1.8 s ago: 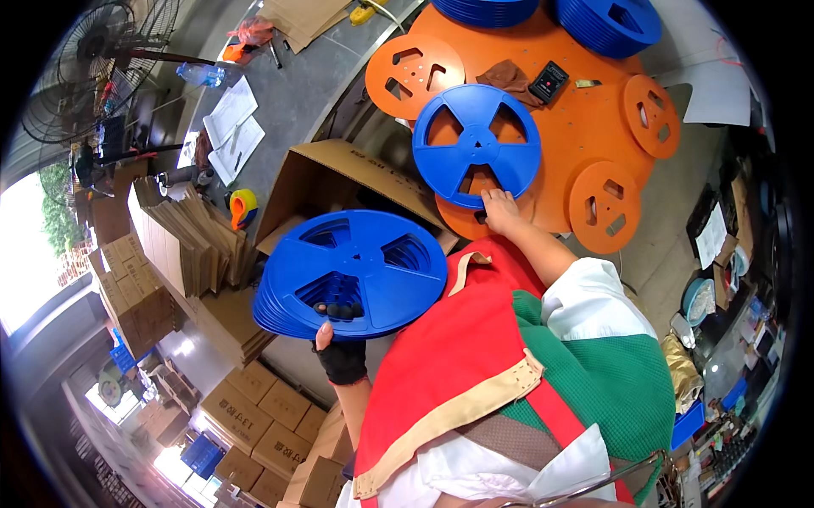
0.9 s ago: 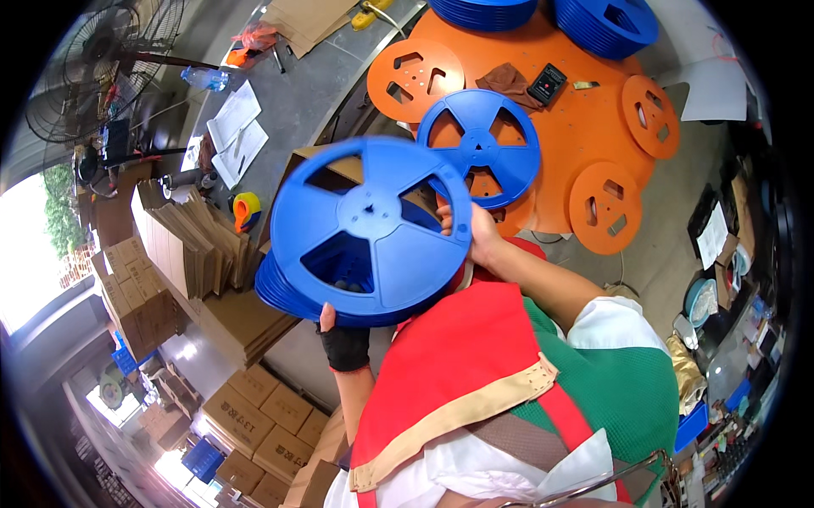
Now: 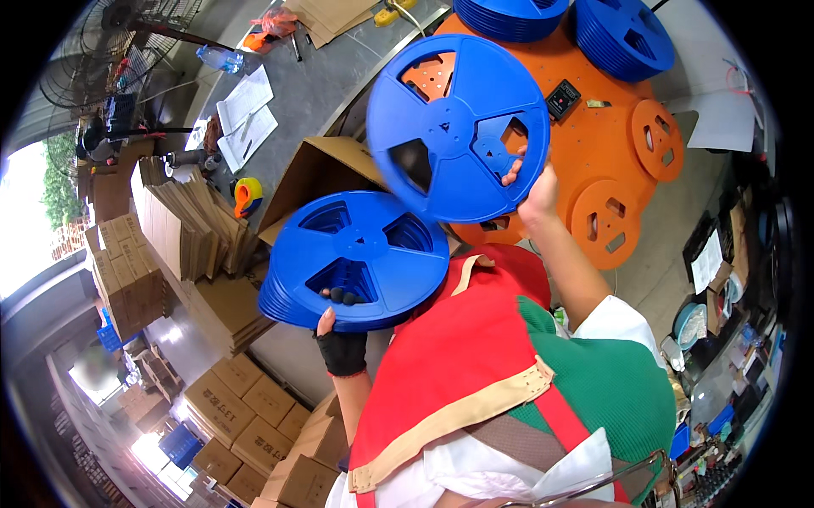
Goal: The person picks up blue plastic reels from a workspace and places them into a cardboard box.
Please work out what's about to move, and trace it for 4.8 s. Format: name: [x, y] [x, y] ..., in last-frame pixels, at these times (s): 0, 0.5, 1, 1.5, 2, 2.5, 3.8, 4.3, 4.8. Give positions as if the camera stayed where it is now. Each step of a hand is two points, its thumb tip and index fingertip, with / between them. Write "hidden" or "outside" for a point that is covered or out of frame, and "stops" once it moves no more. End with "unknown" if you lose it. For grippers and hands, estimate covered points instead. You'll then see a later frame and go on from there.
stack of blue reels: [354, 260] [300, 290] [321, 275] [343, 240] [358, 239] [358, 243] [370, 224] stops
blue plastic reel: [458, 128] [367, 241] [313, 254] hidden hidden hidden hidden hidden hidden
blue plastic reel: hidden [485, 154] [494, 156] [498, 156] [492, 154] [492, 154] [457, 130] [391, 158] [353, 301]
stack of blue reels: [509, 17] [509, 17] [509, 17] [509, 17] [509, 17] [509, 17] [509, 17] [509, 17] outside
left hand: [329, 311]/[327, 292] [329, 310]/[331, 288] [314, 325]/[312, 310] [392, 238]/[383, 237] [362, 267]/[367, 260] [363, 251]/[371, 246] [372, 193]/[410, 181] [311, 204]/[334, 188] [327, 293]/[343, 279]
right hand: [546, 147]/[522, 151] [452, 220]/[437, 228] [487, 218]/[492, 201] [493, 220]/[496, 202] [380, 288]/[380, 260] [386, 257]/[385, 245] [539, 138]/[519, 140] [490, 102]/[481, 112] [463, 1]/outside

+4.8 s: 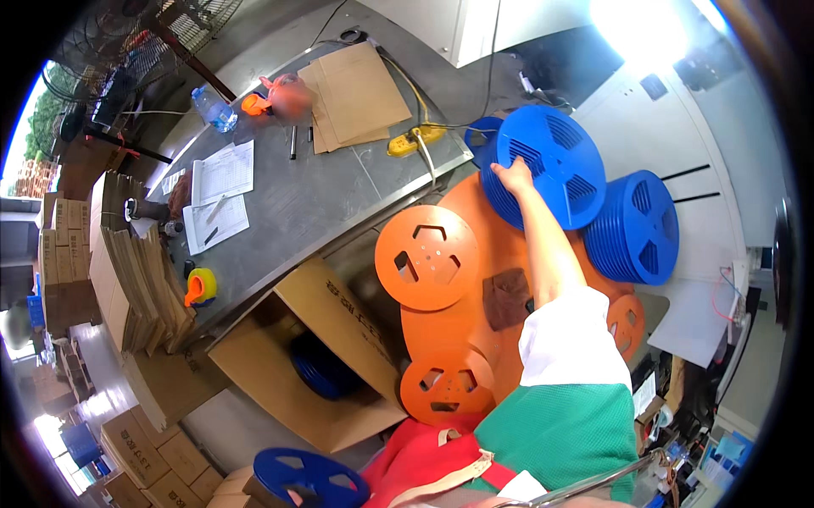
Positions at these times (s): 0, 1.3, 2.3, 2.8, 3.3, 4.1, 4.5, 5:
blue plastic reel: [312, 480] [282, 453] hidden hidden hidden hidden hidden hidden
stack of blue reels: [543, 169] [442, 237] stops
blue plastic reel: [551, 166] [441, 248] [273, 410] [265, 485] [267, 475] hidden hidden hidden
blue plastic reel: hidden hidden [420, 282] [431, 263] [318, 385] [274, 463] [273, 479] hidden
blue plastic reel: hidden hidden hidden hidden [434, 292] [438, 239] [357, 308] [291, 407]
stack of blue reels: hidden hidden hidden [270, 473] [278, 445] [285, 442] [288, 454] [272, 465]
left hand: [281, 453]/[296, 439] [251, 462]/[262, 452] [230, 435]/[244, 425] [237, 474]/[247, 472] [244, 460]/[262, 440] [250, 461]/[259, 458] [248, 464]/[262, 455] [241, 476]/[256, 458]
right hand: [492, 165]/[515, 160] [412, 308]/[419, 288] [380, 375]/[355, 379] [418, 301]/[429, 286] [433, 365]/[415, 375] [421, 300]/[434, 278] [401, 363]/[403, 349] [372, 385]/[360, 394]

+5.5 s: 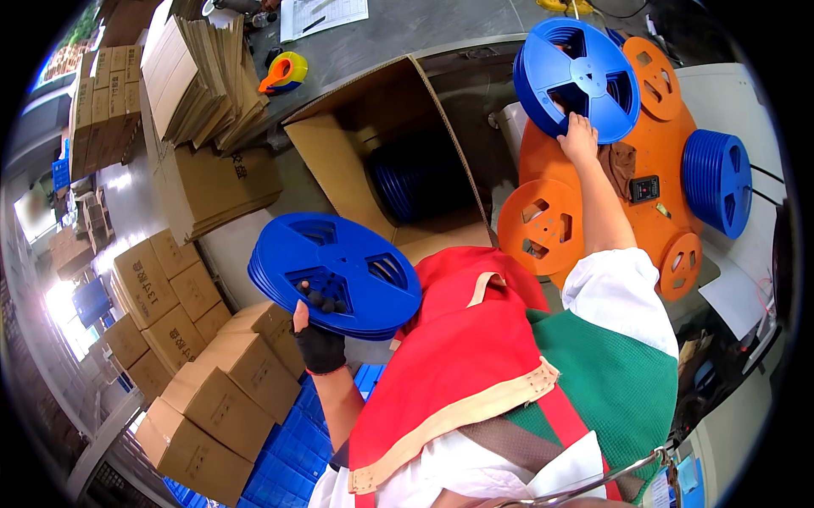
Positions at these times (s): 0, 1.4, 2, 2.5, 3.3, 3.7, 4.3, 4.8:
blue plastic reel: hidden [393, 191] [377, 228] hidden hidden hidden hidden hidden
stack of blue reels: [334, 277] [346, 262] [370, 240] [377, 231] [378, 188] stops
left hand: [298, 302]/[305, 284] [311, 285]/[333, 254] [365, 262]/[370, 245] [379, 244]/[376, 232] [379, 216]/[368, 214] [377, 239]/[374, 235] [419, 312]/[418, 309] [426, 314]/[427, 313]
right hand: [560, 135]/[572, 115] [493, 199]/[480, 203] [383, 290]/[382, 260] [394, 254]/[390, 244] [385, 218]/[402, 205] [399, 223]/[407, 216] [394, 205]/[398, 203] [376, 209]/[373, 191]

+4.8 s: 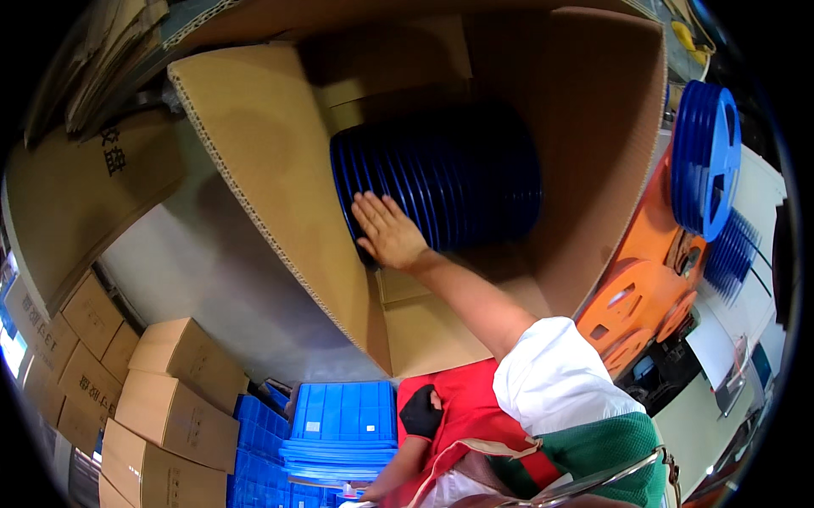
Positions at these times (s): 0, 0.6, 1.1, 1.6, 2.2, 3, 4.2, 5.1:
right hand: [362, 240]/[357, 206] [483, 184]/[508, 161] [388, 283]/[387, 258] [361, 268]/[371, 246] [365, 273]/[373, 256] [381, 276]/[396, 255] [406, 276]/[422, 251] [424, 269]/[438, 246]

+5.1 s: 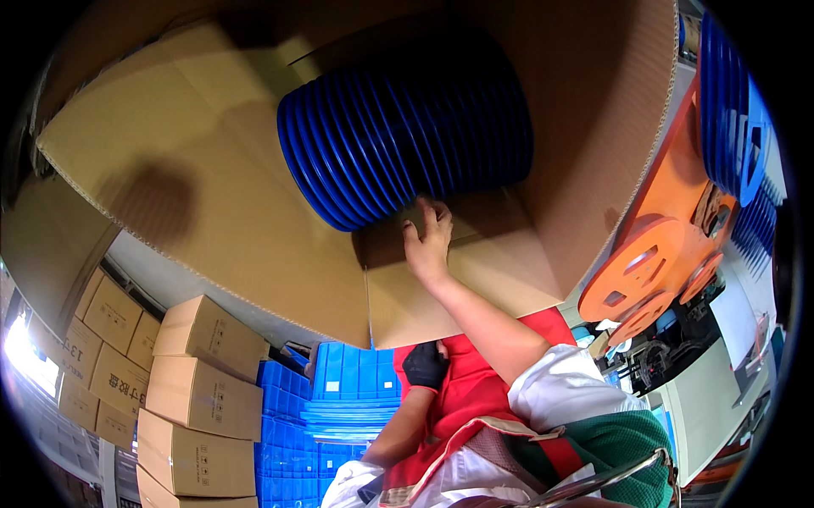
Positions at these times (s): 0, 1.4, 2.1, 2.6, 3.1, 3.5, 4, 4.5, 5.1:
blue plastic reel: hidden hidden hidden hidden hidden hidden [521, 109] [557, 131] [346, 110]
right hand: [410, 225]/[424, 198] [440, 215]/[461, 186] [454, 208]/[477, 180] [468, 201]/[497, 177] [478, 201]/[505, 174] [488, 194]/[515, 168] [521, 165]/[531, 154] [575, 196]/[577, 192] [324, 291]/[335, 225]

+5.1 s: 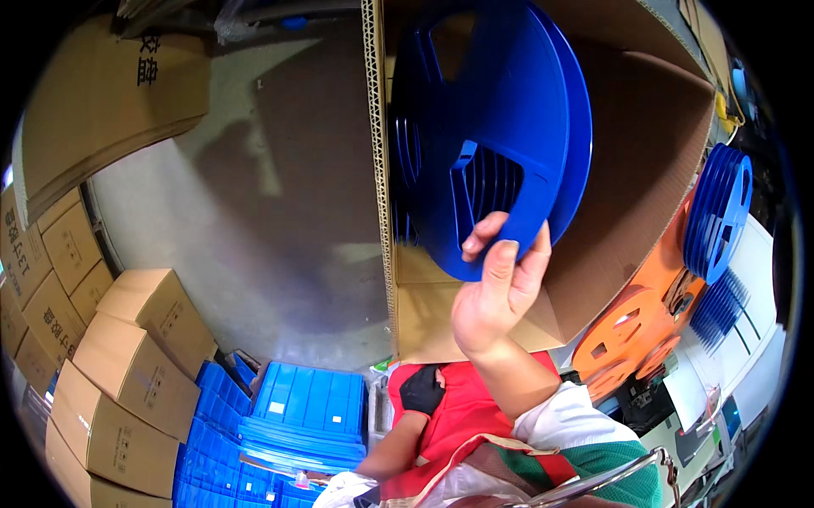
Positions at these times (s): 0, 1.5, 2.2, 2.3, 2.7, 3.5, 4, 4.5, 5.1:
open cardboard box: [521, 190] [497, 181] [483, 227] [480, 224] [466, 213] [519, 273] [537, 196] [541, 175] [537, 205]
stack of blue reels: [483, 188] [483, 188] [476, 240] [471, 210] [455, 138] [484, 150] [512, 121] [506, 172] [496, 198]
stack of blue reels: [406, 184] [406, 184] [404, 255] [397, 225] [376, 147] [381, 156] [432, 108] [437, 168] [431, 206]
blue plastic reel: [493, 140] [398, 77] [356, 159] [361, 157] [384, 264] [386, 308] [405, 189] [412, 64] [392, 142]
left hand: [439, 373]/[437, 370] [392, 296]/[372, 294] [334, 328]/[323, 335] [340, 323]/[327, 328] [317, 287]/[301, 291] [321, 328]/[308, 338] [382, 245]/[362, 273] [411, 122]/[370, 141] [382, 232]/[351, 248]
right hand: [514, 250]/[524, 209] [580, 273]/[592, 279] [615, 254]/[618, 260] [614, 252]/[616, 255] [595, 237]/[606, 245] [657, 254]/[665, 279] [638, 241]/[638, 256] [650, 173]/[649, 198] [639, 242]/[637, 247]

